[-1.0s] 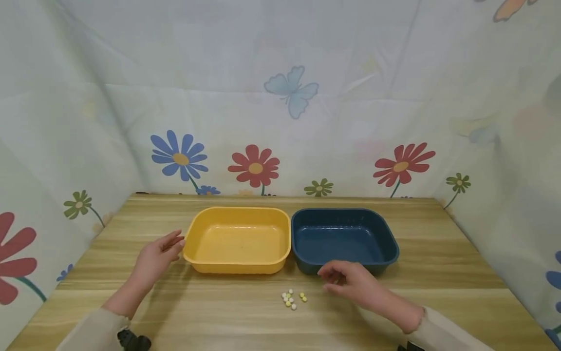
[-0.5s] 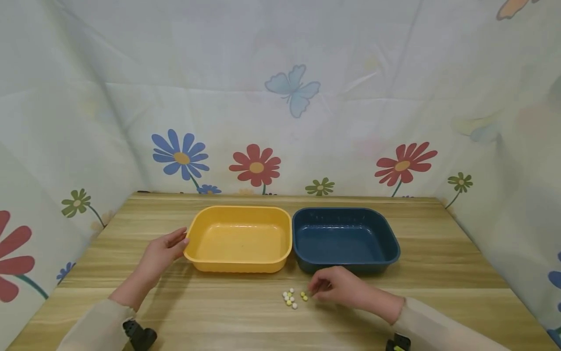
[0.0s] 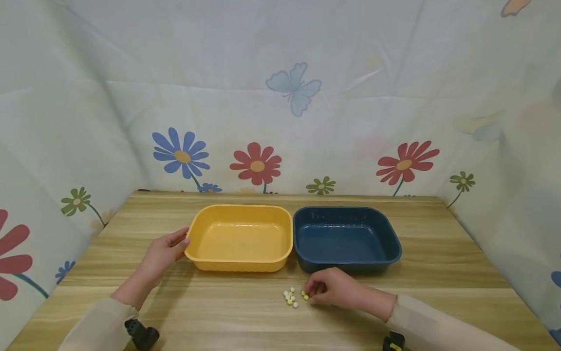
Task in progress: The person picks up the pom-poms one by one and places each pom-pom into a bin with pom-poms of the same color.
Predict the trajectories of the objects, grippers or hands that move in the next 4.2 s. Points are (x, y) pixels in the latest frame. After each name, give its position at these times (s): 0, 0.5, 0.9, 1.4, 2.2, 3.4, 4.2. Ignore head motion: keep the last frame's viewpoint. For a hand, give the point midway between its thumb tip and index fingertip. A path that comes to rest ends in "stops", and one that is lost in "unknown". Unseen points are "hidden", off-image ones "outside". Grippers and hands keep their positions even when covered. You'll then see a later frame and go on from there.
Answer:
small yellow pom-pom: (306, 297) (306, 299) (305, 297) (306, 295) (307, 272) (312, 218) (312, 219)
right hand: (302, 295) (300, 295) (300, 295) (300, 293) (302, 271) (307, 217) (307, 219)

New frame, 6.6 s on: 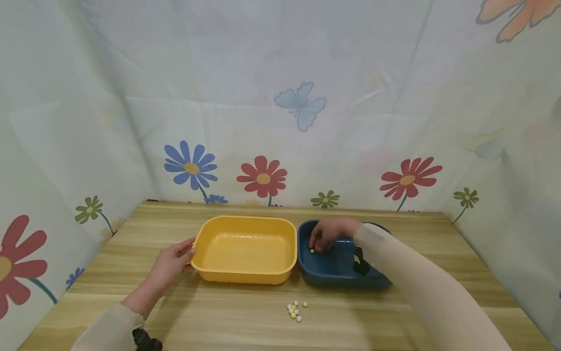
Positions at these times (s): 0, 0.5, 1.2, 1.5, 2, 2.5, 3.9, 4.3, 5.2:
right hand: (309, 247) (308, 238) (317, 256) (314, 272) (306, 292) (304, 302) (300, 301) (300, 303) (304, 300)

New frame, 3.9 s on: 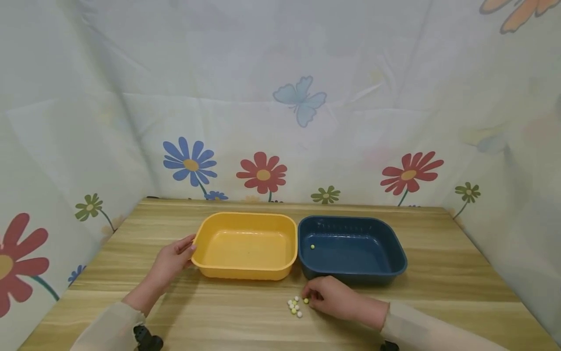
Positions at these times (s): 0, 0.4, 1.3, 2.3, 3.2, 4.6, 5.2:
small yellow pom-pom: (306, 300) (306, 302) (309, 297) (319, 259) (330, 232) (330, 242) (328, 244)
right hand: (300, 297) (300, 298) (304, 296) (314, 259) (325, 234) (326, 240) (324, 242)

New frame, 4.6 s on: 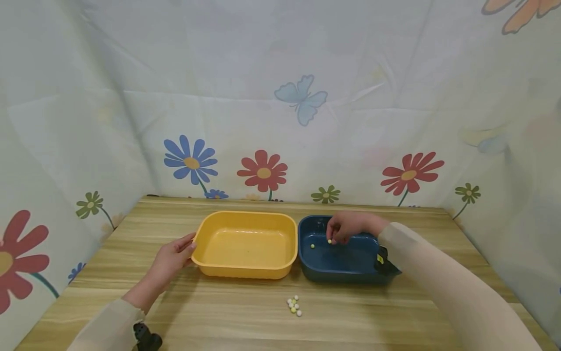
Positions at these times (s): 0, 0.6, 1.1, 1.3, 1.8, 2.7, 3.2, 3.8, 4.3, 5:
right hand: (326, 240) (324, 242) (322, 243) (322, 243) (322, 244) (322, 244) (322, 235) (320, 236) (311, 264) (307, 287)

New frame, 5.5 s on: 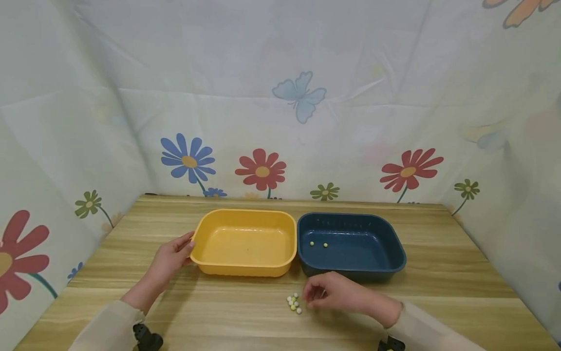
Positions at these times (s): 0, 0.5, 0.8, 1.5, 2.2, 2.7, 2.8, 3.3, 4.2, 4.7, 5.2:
small white pom-pom: (299, 310) (299, 310) (299, 310) (299, 312) (292, 297) (269, 256) (263, 248) (250, 229) (235, 228) (236, 240) (233, 244)
right hand: (300, 301) (296, 307) (295, 308) (293, 308) (288, 296) (264, 257) (259, 248) (247, 229) (232, 228) (233, 239) (229, 244)

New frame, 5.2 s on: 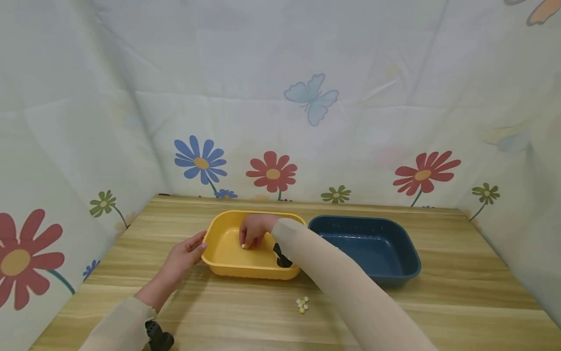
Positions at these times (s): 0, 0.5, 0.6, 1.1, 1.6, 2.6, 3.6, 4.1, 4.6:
right hand: (239, 245) (238, 236) (238, 229) (250, 209) (280, 246) (304, 298) (299, 309) stops

